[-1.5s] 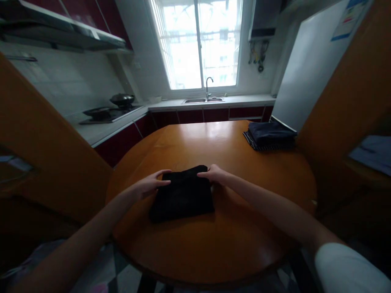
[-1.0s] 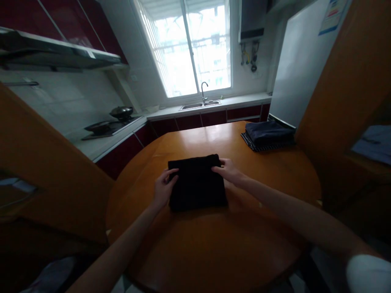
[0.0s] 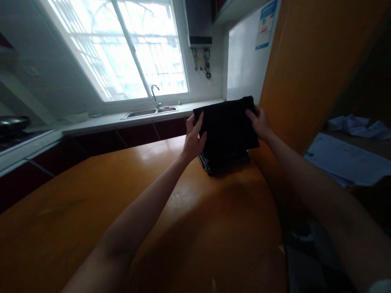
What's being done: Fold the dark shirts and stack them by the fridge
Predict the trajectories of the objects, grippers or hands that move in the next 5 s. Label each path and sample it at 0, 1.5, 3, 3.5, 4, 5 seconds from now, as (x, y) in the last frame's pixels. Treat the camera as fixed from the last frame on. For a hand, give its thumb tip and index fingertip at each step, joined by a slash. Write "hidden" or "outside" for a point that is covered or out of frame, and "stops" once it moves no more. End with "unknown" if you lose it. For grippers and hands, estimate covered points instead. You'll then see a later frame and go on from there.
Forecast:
black shirt: (227, 129) (222, 146) stops
left hand: (208, 133)/(203, 114) (189, 143)/(188, 141) (153, 221)/(157, 205) stops
right hand: (245, 110)/(245, 111) (226, 131)/(227, 132) (153, 220)/(155, 205) stops

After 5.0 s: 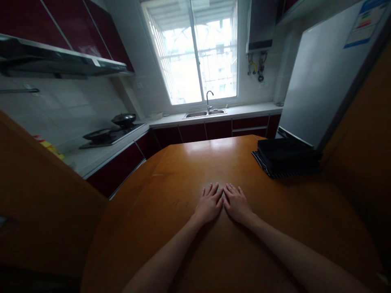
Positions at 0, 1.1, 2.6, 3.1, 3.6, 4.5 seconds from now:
black shirt: (287, 151) (287, 151) (276, 152) (234, 185) (237, 177) (205, 215)
left hand: (223, 200)/(223, 189) (217, 193)/(212, 203) (207, 184)/(205, 184) (220, 193)/(223, 187) (223, 199)/(228, 197) (172, 175)/(172, 166)
right hand: (225, 200)/(224, 188) (227, 198)/(223, 194) (249, 155)/(251, 162) (254, 186)/(249, 174) (256, 186)/(253, 182) (222, 163)/(221, 160)

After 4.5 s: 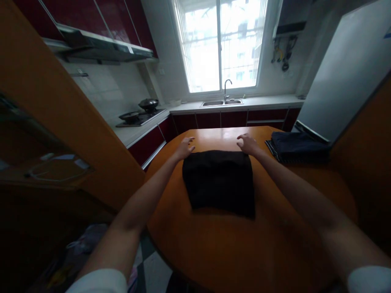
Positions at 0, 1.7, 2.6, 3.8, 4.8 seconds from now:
black shirt: (220, 181) (222, 178) (192, 142) (184, 151) (189, 154)
left hand: (197, 148)/(197, 142) (211, 135)/(210, 136) (170, 159)/(174, 158) (173, 172)/(174, 162) (210, 171)/(212, 170)
right hand: (238, 144)/(237, 141) (255, 168)/(250, 169) (250, 173)/(247, 176) (278, 156)/(276, 152) (293, 142)/(301, 144)

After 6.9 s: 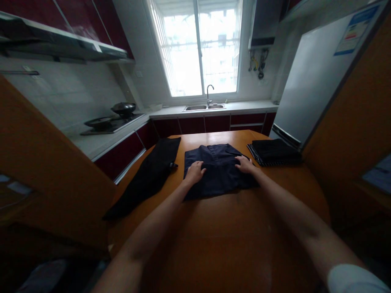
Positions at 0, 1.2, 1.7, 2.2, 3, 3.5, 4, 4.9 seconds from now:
navy blue shirt: (219, 169) (228, 186) hidden hidden (157, 161) (165, 160) stops
black shirt: (275, 150) (275, 150) (275, 150) (275, 150) (275, 150) (275, 150) (279, 148) (227, 175)
left hand: (205, 170)/(205, 164) (211, 218)/(214, 212) unknown
right hand: (235, 166)/(233, 158) (249, 178)/(245, 178) (251, 179)/(246, 183) (246, 185)/(242, 190) (239, 191)/(238, 198) (261, 165)/(259, 161) (269, 160)/(266, 157) (234, 185)/(232, 188)

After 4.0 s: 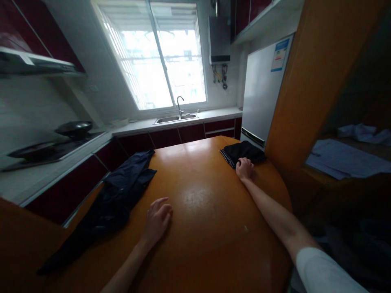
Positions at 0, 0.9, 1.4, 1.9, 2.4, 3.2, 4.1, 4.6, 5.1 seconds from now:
black shirt: (243, 151) (201, 187) (202, 189) (202, 194) (203, 191) (204, 197) (209, 200) (209, 201) (132, 128)
left hand: (168, 210)/(171, 210) (182, 201)/(183, 189) (207, 233)/(213, 238) (199, 210)/(199, 199) (175, 198)/(174, 200) (194, 203)/(194, 194) (163, 191)/(156, 188) unknown
right hand: (239, 163)/(238, 160) (210, 196)/(209, 199) (209, 194)/(207, 189) (222, 185)/(218, 187) (239, 178)/(237, 181) (230, 180)/(228, 178) (234, 177)/(233, 178) (228, 177)/(228, 180) (228, 178)/(226, 181)

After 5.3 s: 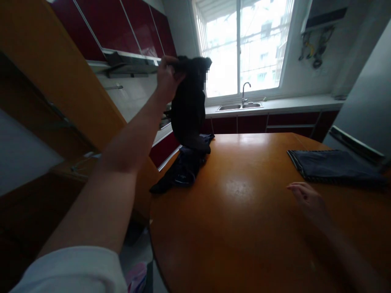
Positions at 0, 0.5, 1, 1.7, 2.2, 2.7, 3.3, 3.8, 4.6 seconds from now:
black shirt: (190, 106) (189, 160) stops
grey-blue shirt: (333, 166) (333, 166) (333, 166) (333, 166) (337, 160) (340, 163) (260, 198) (244, 187) (241, 190)
left hand: (166, 68)/(173, 75) (169, 174)/(170, 174) (231, 183)/(234, 184) (239, 183)/(241, 184) (239, 183)/(241, 184) (239, 183)/(240, 184) (257, 217)/(263, 205) (214, 158)/(215, 155) (216, 192)/(227, 183)
right hand: (292, 188)/(287, 190) (282, 192)/(279, 195) (290, 185)/(286, 181) (311, 171)/(314, 169) (314, 170)/(312, 171) (315, 169)/(310, 170) (278, 178)/(276, 179) (279, 172)/(275, 179) (253, 208)/(249, 208)

